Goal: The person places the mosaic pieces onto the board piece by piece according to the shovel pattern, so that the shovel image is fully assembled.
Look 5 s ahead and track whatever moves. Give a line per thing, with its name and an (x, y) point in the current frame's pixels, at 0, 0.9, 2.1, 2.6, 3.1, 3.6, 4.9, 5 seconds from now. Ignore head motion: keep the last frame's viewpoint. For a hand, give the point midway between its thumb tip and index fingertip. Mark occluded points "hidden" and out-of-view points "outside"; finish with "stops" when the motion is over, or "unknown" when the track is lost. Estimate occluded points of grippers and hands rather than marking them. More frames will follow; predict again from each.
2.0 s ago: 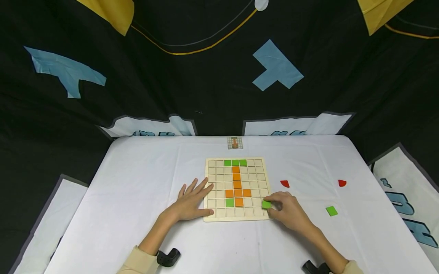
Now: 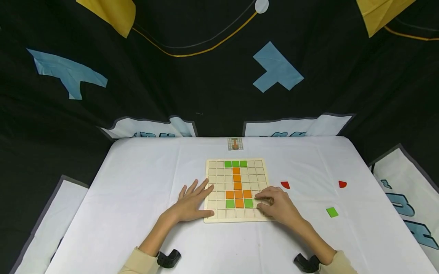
green square tile: (332, 212) (333, 213) (332, 211) (306, 202) (271, 199) (248, 206) (240, 214) (240, 214)
right hand: (251, 201) (315, 209) (325, 210) (300, 202) (266, 198) (243, 205) (234, 213) (235, 213)

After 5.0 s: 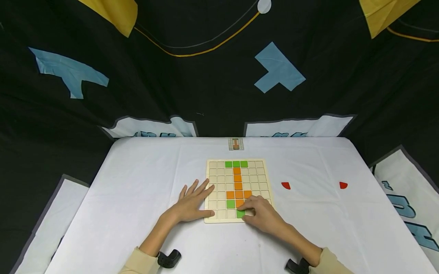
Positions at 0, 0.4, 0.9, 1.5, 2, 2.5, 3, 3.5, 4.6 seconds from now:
red quarter-circle tile: (286, 185) (286, 185) (286, 184) (287, 186) (277, 186) (253, 194) (235, 209) (232, 214) (231, 213)
right hand: (235, 213) (249, 204) (278, 184) (281, 185) (271, 187) (248, 195) (229, 210) (226, 214) (225, 212)

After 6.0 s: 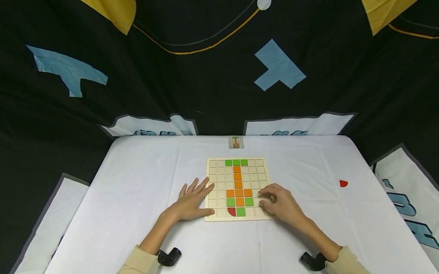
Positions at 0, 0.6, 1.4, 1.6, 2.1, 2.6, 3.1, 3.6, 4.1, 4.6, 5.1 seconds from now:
red quarter-circle tile: (344, 183) (344, 183) (343, 183) (343, 183) (344, 183) (338, 183) (306, 181) (277, 190) (258, 203) (251, 210) (250, 211)
right hand: (254, 198) (308, 182) (334, 183) (335, 184) (337, 184) (329, 183) (299, 181) (269, 192) (250, 203) (243, 212) (242, 212)

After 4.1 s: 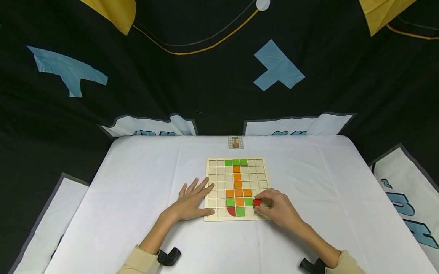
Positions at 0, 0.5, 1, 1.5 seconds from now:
red quarter-circle tile: (257, 202) (251, 210) (249, 210) hidden
right hand: (249, 203) (243, 212) (242, 212) unknown

